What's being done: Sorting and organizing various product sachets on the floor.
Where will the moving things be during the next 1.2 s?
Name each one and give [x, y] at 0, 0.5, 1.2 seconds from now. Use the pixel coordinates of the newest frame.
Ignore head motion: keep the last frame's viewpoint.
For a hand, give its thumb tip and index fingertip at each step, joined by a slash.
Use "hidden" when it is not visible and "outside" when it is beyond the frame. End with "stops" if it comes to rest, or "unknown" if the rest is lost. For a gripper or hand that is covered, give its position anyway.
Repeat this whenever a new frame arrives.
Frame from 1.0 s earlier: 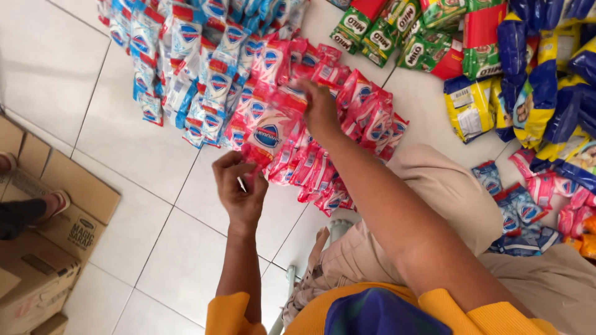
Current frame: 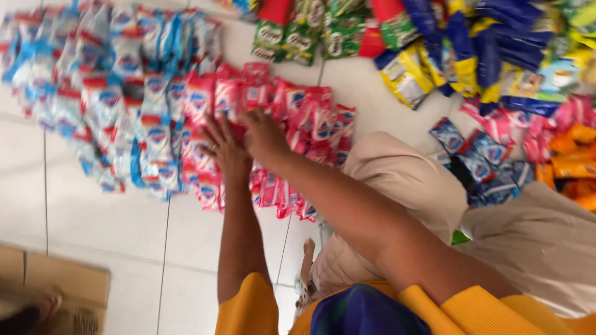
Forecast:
pink Safeguard sachet strip: [226, 130] [265, 145] [265, 145]
left hand: [248, 134]/[221, 116] [316, 181]/[299, 167] [309, 168]/[304, 162]
right hand: [250, 138]/[238, 121] [432, 64]/[438, 49] [413, 128]/[404, 115]

